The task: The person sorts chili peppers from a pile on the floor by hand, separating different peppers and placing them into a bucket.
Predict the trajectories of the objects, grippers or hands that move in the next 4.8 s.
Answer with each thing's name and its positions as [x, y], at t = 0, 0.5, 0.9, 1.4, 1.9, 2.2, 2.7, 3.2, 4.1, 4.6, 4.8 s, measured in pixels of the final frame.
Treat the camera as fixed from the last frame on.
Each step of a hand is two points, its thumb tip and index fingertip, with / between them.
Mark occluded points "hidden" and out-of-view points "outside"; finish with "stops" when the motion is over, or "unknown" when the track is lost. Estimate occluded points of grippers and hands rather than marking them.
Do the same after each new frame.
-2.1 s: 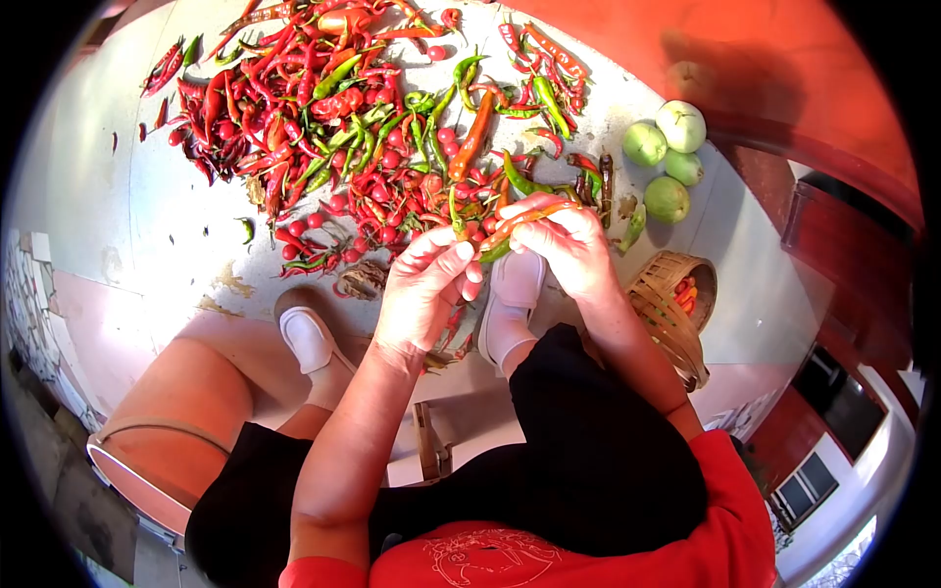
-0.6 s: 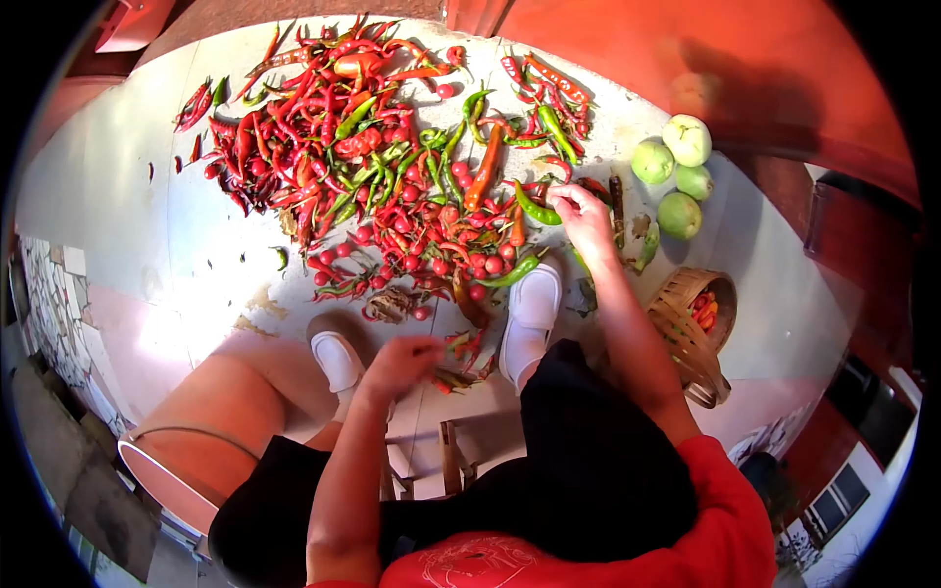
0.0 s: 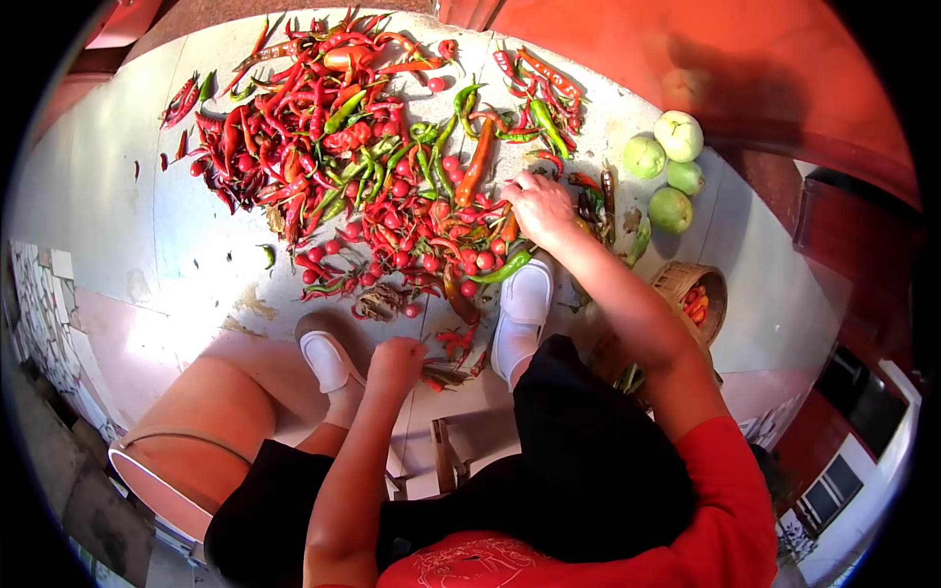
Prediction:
curved green chili: [535, 218] [547, 236] [549, 213] stops
handful of small red chilies: hidden hidden hidden hidden [507, 242] [459, 312] [460, 312] [468, 305] [459, 305] [463, 307] [455, 294]
left hand: [423, 347]/[417, 352] [447, 326]/[445, 331] [442, 322]/[439, 326] [447, 317]/[443, 322] [445, 272]/[474, 282] [440, 263]/[475, 263] [455, 273]/[480, 287] [463, 264]/[488, 279] [453, 265]/[477, 275] [459, 267]/[483, 278] [442, 248]/[471, 259]
right hand: [516, 200]/[510, 194] [524, 206]/[518, 198] [521, 206]/[516, 194] [495, 214]/[492, 206] [510, 254]/[517, 244] [481, 321]/[463, 292] [526, 180]/[531, 172] [527, 145]/[525, 139] [518, 124]/[517, 108] [519, 149]/[519, 145] [505, 173]/[507, 163]

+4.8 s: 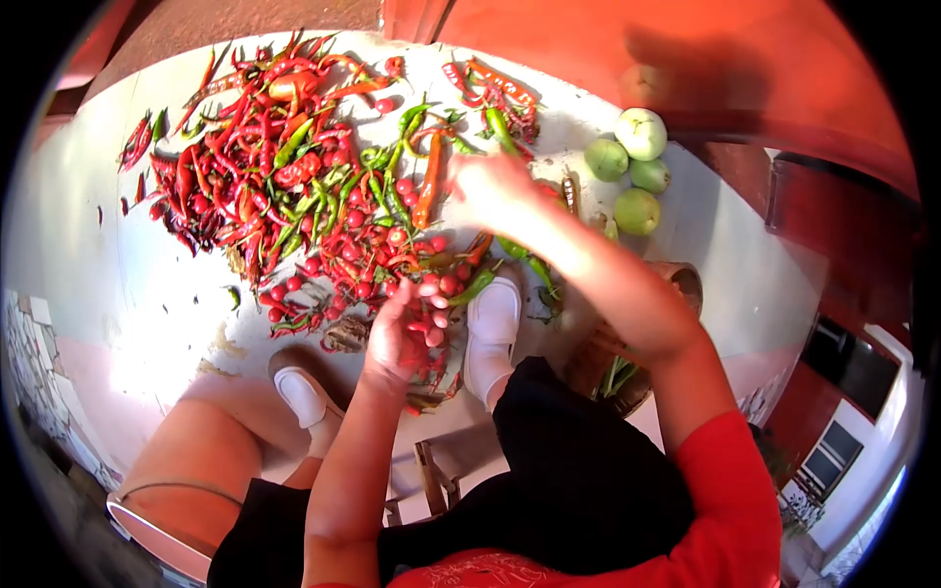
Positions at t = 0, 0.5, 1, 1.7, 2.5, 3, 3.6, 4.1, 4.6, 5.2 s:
long light green chili: [500, 129] [500, 129] [500, 129] [500, 129] [492, 175] [484, 207] stops
handful of small red chilies: [418, 326] [404, 303] [406, 315] [429, 292] [429, 305] [426, 313] [428, 310] [433, 284] [438, 298] [437, 301]
left hand: [400, 280]/[431, 289] [371, 271]/[413, 269] [382, 280]/[420, 286] [402, 253]/[442, 243] [400, 267]/[435, 266] [397, 271]/[434, 274] [402, 272]/[436, 275] [392, 244]/[440, 240] [401, 252]/[448, 262] [400, 256]/[443, 267]
right hand: [459, 195]/[461, 183] [434, 258]/[434, 248] [510, 189]/[512, 179] [490, 234]/[479, 236] [521, 196]/[526, 188] [526, 163]/[521, 151] [537, 173]/[539, 168] [472, 263]/[468, 245] [529, 161]/[535, 157] [540, 173]/[551, 165]

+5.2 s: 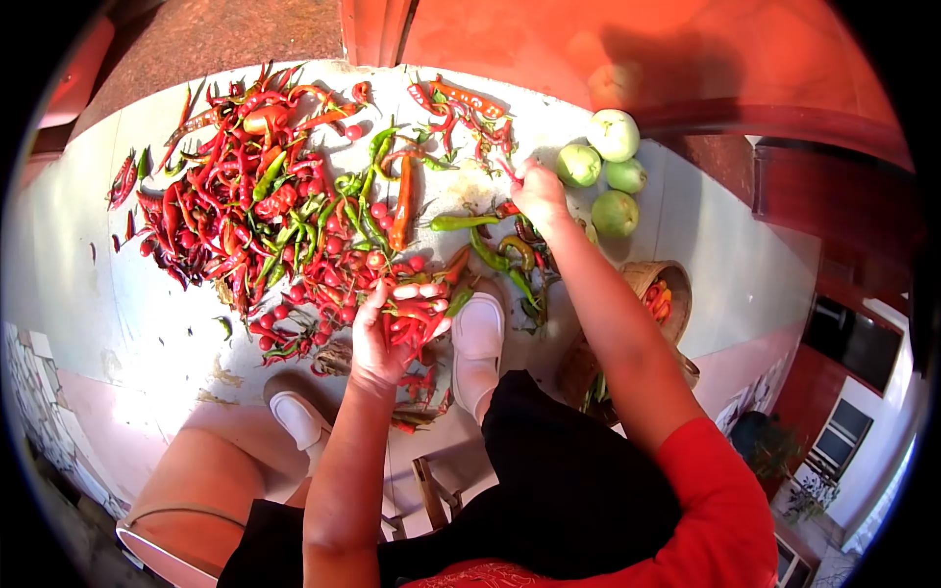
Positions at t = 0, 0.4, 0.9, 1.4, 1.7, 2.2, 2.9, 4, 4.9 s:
handful of small red chilies: [413, 322] [416, 300] [413, 314] [412, 316] [396, 330] [390, 365] outside hidden hidden
left hand: [374, 281]/[416, 289] [380, 258]/[415, 258] [380, 280]/[418, 285] [380, 279]/[418, 280] [373, 281]/[410, 272] [345, 322]/[394, 307] unknown
right hand: [513, 184]/[524, 176] [450, 286]/[449, 267] [490, 153]/[499, 137] [526, 197]/[515, 185] [423, 339]/[399, 315] [409, 399]/[373, 370] unknown

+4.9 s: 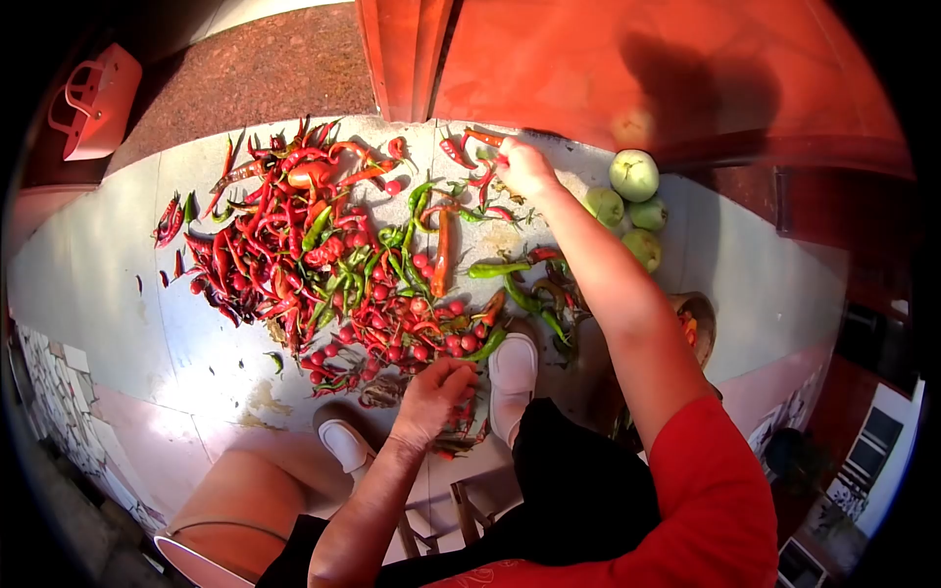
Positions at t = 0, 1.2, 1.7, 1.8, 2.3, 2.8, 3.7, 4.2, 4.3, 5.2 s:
long orange-red chili: [487, 138] [487, 138] [487, 138] [487, 138] [487, 138] [487, 138] [501, 145] [506, 148] [506, 148] [496, 139]
handful of thin red chilies: [497, 162] [486, 189] [479, 189] [478, 191] [434, 323] [443, 339] [411, 356] [434, 349] [434, 351] [420, 375]
left hand: [465, 370]/[472, 370] [461, 372]/[469, 371] [471, 360]/[481, 361] [467, 360]/[477, 360] [400, 291]/[428, 290] [420, 307]/[451, 308] [386, 328]/[417, 333] [398, 305]/[433, 295] [394, 308]/[433, 309] [391, 337]/[424, 343]
right hand: [498, 167]/[504, 159] [490, 183]/[491, 180] [477, 195]/[478, 191] [477, 191]/[483, 188] [441, 352]/[432, 321] [504, 208]/[508, 197] [509, 137]/[504, 145] [427, 311]/[418, 284] [454, 206]/[452, 193] [498, 143]/[505, 137]

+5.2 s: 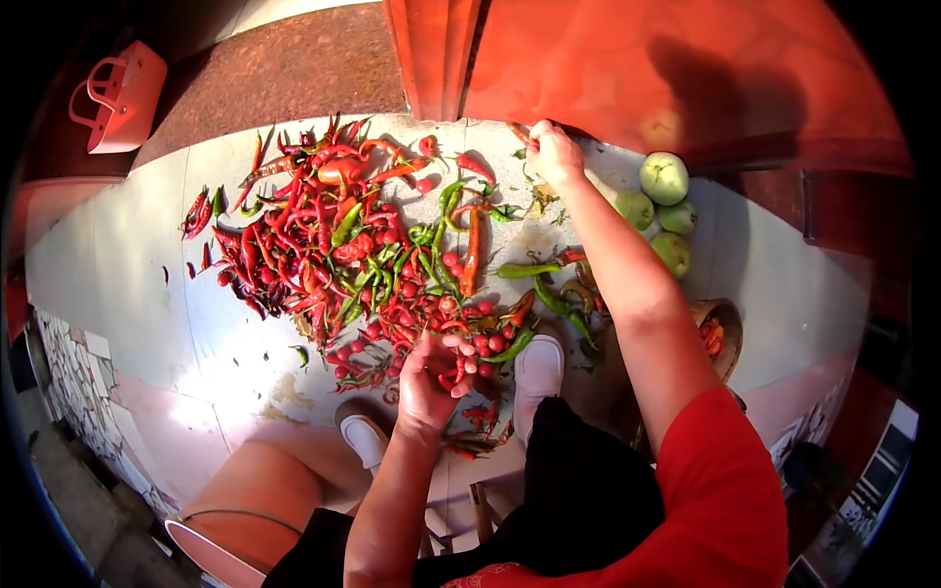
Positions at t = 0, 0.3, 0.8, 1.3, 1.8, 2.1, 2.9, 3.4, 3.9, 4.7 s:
long orange-red chili: [526, 140] [498, 156] [484, 164] [582, 204] outside hidden hidden hidden hidden hidden
short plump red chili: [473, 165] [473, 165] [466, 155] [597, 190] hidden hidden hidden hidden hidden hidden
handful of thin red chilies: [445, 373] [440, 376] [440, 378] [409, 396] outside hidden hidden hidden hidden hidden
left hand: [419, 334]/[451, 342] [413, 336]/[443, 344] [412, 338]/[444, 345] [399, 347]/[434, 367] outside outside [341, 426]/[341, 425] [354, 390]/[351, 381] [363, 398]/[358, 390] [372, 418]/[377, 408]
right hand: [528, 144]/[535, 137] [489, 154]/[491, 143] [467, 167]/[474, 155] [570, 173]/[566, 163] outside outside [377, 396]/[374, 391] [333, 366]/[331, 357] [319, 363]/[320, 354] [328, 357]/[326, 346]

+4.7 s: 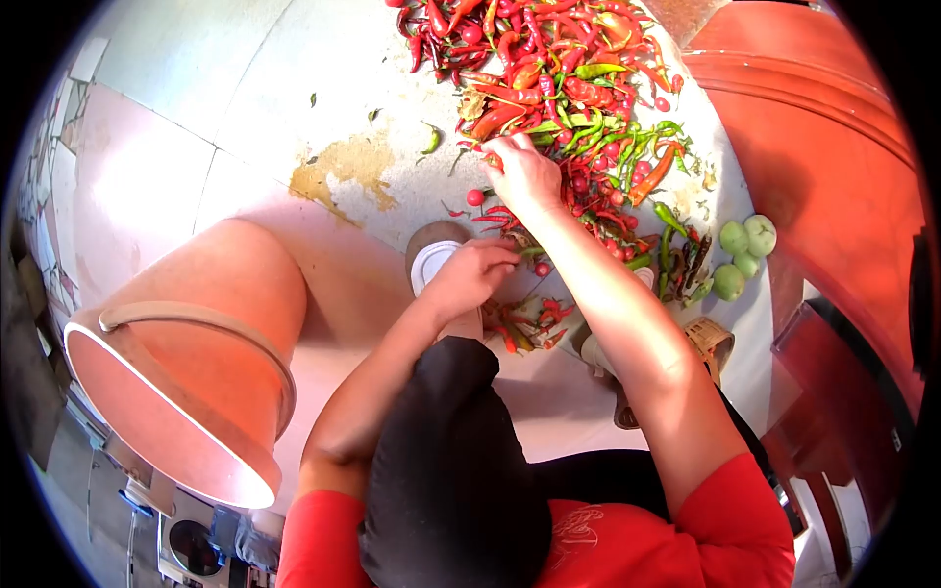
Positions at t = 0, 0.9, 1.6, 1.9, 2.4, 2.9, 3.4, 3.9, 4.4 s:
small bunch of thin red chilies: hidden hidden hidden hidden hidden hidden hidden [550, 238] [531, 287]
left hand: [510, 262]/[518, 254] [498, 220]/[496, 215] [424, 186]/[428, 194] [456, 206]/[435, 199] [464, 214]/[447, 213] [457, 166]/[442, 171] [486, 181]/[477, 177] [562, 242]/[555, 240] [542, 254]/[555, 283]
right hand: [484, 164]/[490, 152] [558, 197]/[549, 198] [511, 196]/[519, 182] [533, 207]/[537, 199] [517, 170]/[532, 168] [499, 164]/[516, 168] [508, 160]/[524, 163] [632, 204]/[621, 215] [543, 307]/[544, 288]

